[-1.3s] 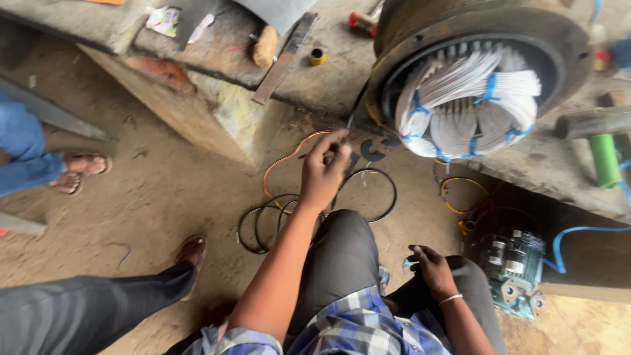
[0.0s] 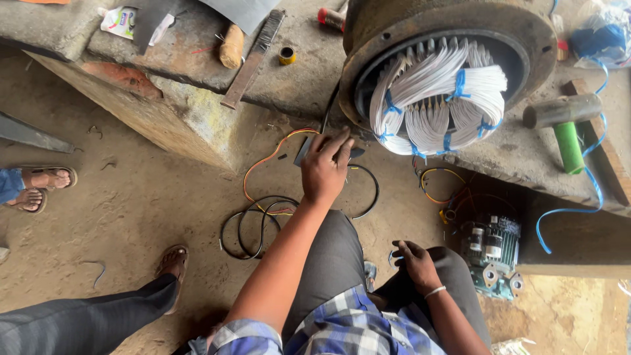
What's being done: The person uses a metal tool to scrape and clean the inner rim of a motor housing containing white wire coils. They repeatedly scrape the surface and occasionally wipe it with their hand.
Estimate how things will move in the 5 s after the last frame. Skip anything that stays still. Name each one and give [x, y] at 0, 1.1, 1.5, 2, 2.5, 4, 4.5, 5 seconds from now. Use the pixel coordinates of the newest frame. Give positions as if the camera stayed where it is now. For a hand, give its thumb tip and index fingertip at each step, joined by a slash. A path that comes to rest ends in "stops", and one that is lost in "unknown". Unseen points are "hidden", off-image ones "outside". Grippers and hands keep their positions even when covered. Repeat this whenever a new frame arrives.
small metal scraper blade: [354, 153] hidden hidden hidden hidden [368, 147] [371, 145] hidden
left hand: [351, 138]/[347, 125] [382, 148]/[379, 137] [382, 146]/[379, 135] [371, 134]/[367, 119] [393, 151]/[389, 134] [363, 138]/[359, 135] [363, 139]/[360, 141] [359, 132]/[360, 131]

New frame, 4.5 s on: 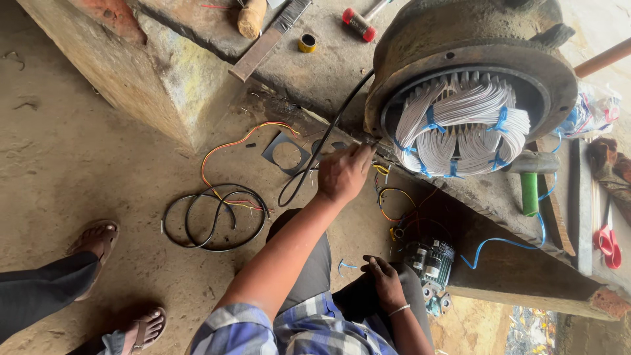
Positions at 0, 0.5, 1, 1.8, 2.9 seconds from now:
small metal scraper blade: [376, 156] hidden hidden [347, 220] hidden
left hand: [370, 148]/[365, 150] [366, 141]/[367, 141] [382, 156]/[375, 159] [352, 215]/[351, 211] [342, 242]/[340, 238]
right hand: [368, 255]/[360, 254] [367, 255]/[360, 254] [368, 255]/[359, 253] [373, 239]/[358, 236] [359, 179]/[368, 160]

